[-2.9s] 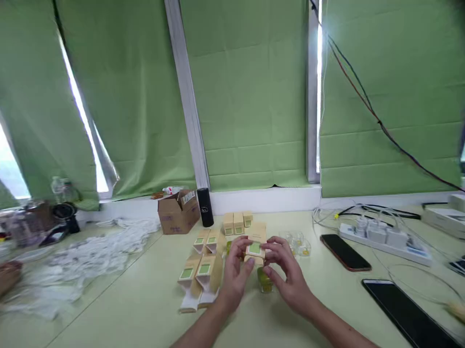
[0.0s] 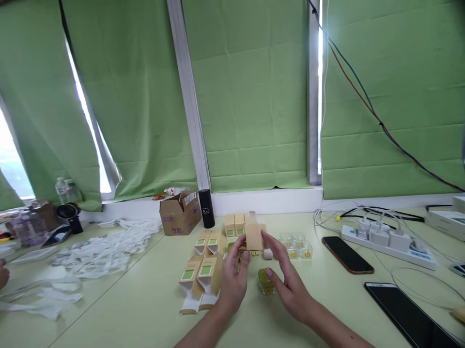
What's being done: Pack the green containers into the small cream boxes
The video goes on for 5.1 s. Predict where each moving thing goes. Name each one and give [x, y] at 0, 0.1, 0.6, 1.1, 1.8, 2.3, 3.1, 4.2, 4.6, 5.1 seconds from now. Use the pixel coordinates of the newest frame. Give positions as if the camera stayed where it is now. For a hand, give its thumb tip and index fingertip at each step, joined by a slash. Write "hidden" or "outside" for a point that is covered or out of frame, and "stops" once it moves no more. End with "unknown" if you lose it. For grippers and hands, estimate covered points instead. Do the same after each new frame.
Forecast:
small cream box with green label: [254, 236] [250, 238] [247, 247] [252, 255] [259, 269] [260, 273] [264, 282] stops
clear container with green lid: [266, 281] [266, 281] [266, 280] [273, 269] [274, 268] [278, 246] [264, 253] [264, 262] [263, 267] [263, 271]
right hand: [269, 267]/[268, 236] [267, 275]/[259, 245] [272, 282]/[262, 268] [282, 279]/[273, 264] [283, 277]/[274, 263] [281, 251]/[281, 242] [270, 254]/[269, 246] [272, 270]/[266, 259] [269, 266]/[265, 267] [268, 264]/[264, 272]

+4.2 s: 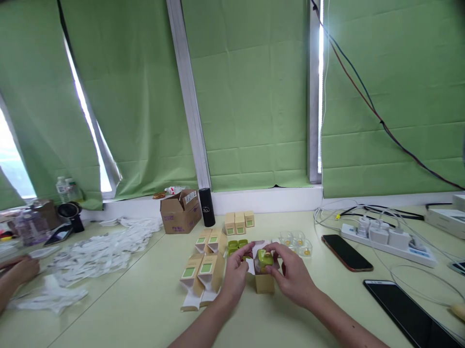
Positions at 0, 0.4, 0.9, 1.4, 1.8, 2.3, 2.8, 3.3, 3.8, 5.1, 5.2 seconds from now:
clear container with green lid: [264, 260] [263, 265] [263, 269] [264, 270] [264, 270] [264, 270] [264, 270] [264, 270] hidden hidden hidden
left hand: [247, 268]/[255, 244] [247, 268]/[255, 244] [248, 269]/[255, 244] [248, 269]/[255, 244] [248, 268]/[255, 244] [249, 263]/[255, 244] [258, 261]/[255, 244] [258, 264]/[255, 245] [258, 265]/[255, 245] [252, 264]/[257, 258] [251, 262]/[256, 260]
right hand: [272, 268]/[266, 256] [269, 264]/[265, 265] [268, 262]/[264, 270] [267, 264]/[262, 271] [272, 251]/[266, 254] [274, 252]/[272, 247] [273, 255]/[272, 246] [271, 259]/[272, 248] [267, 262]/[268, 251] [271, 262]/[270, 264] [272, 263]/[270, 264]

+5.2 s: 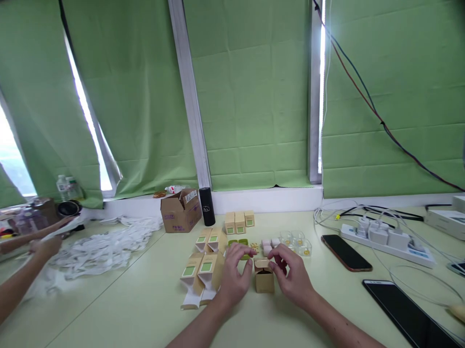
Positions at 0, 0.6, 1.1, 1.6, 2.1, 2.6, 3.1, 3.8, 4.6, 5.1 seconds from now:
small cream box with green label: [264, 277] [264, 279] [264, 278] [264, 277] [264, 272] [264, 272] [266, 271] [258, 227] [251, 221] [251, 222]
left hand: [251, 261]/[256, 259] [254, 271]/[259, 271] [255, 273]/[258, 276] [257, 268]/[257, 276] [247, 258]/[252, 264] [248, 257]/[251, 267] [258, 265]/[258, 250] [255, 235]/[260, 220] [255, 240]/[258, 226] [259, 245]/[258, 225]
right hand: [271, 262]/[270, 264] [273, 270]/[271, 271] [273, 273]/[272, 276] [274, 277]/[272, 278] [280, 269]/[270, 255] [282, 262]/[272, 251] [285, 276]/[279, 273] stops

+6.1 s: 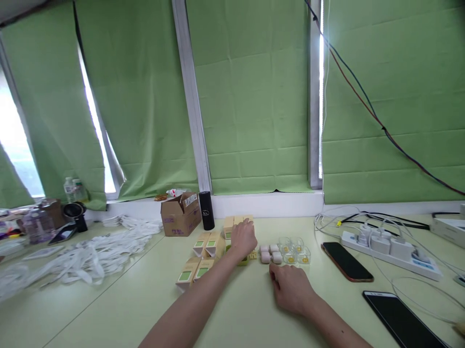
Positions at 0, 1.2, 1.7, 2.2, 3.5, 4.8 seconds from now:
green square container lid: hidden [247, 263] [258, 263] [255, 263] [244, 245] [237, 245]
left hand: [251, 234]/[253, 227] [240, 265]/[244, 275] [250, 270]/[255, 274] [248, 273]/[255, 254] [247, 254]/[245, 234] [232, 245]/[235, 238]
right hand: [279, 283]/[275, 281] [272, 280]/[265, 269] [273, 271]/[261, 260] [261, 266]/[258, 261] [268, 264]/[265, 270] [261, 260]/[255, 261]

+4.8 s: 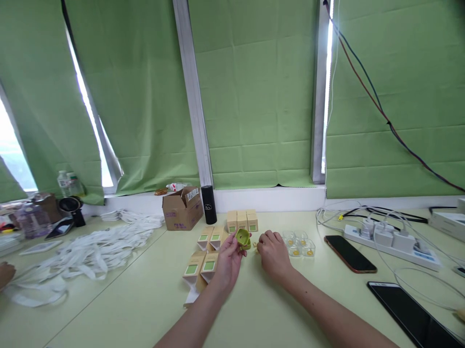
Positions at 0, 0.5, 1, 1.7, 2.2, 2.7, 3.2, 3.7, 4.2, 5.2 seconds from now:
green square container lid: [243, 239] [249, 241] [257, 246] [261, 250] [263, 254] [265, 256] stops
small golden loop cord: hidden [266, 261] [277, 254] [270, 250] [267, 254] [269, 257] hidden hidden hidden [261, 253]
left hand: [238, 239]/[240, 231] [247, 245]/[245, 233] [256, 252]/[253, 238] [259, 258]/[257, 241] [264, 263]/[260, 244] [266, 267]/[262, 246] [268, 268]/[264, 248] [269, 271]/[267, 249] [265, 265]/[263, 245] [262, 255]/[260, 257]
right hand: [266, 252]/[259, 254] [266, 255]/[268, 257] [275, 245]/[276, 252] [271, 250]/[270, 249] [274, 258]/[265, 254] [276, 258]/[266, 257] [277, 256]/[269, 259] [275, 258]/[269, 262] [276, 260]/[267, 255] [273, 263]/[265, 248]

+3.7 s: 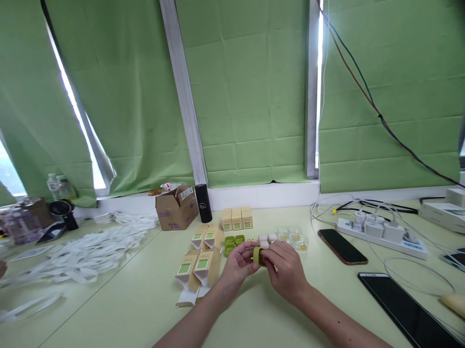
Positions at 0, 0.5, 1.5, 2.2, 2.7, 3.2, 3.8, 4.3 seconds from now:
left hand: [260, 267]/[259, 246] [256, 262]/[255, 242] [254, 251]/[253, 254] [254, 251]/[253, 256] [254, 250]/[252, 255] [253, 250]/[251, 256] [252, 249]/[250, 255] [247, 247]/[247, 248]
right hand: [267, 254]/[260, 259] [268, 257]/[258, 252] [265, 259]/[257, 244] [265, 260]/[256, 246] [265, 259]/[256, 246] [265, 259]/[257, 245] [266, 258]/[257, 244] [267, 257]/[259, 241]

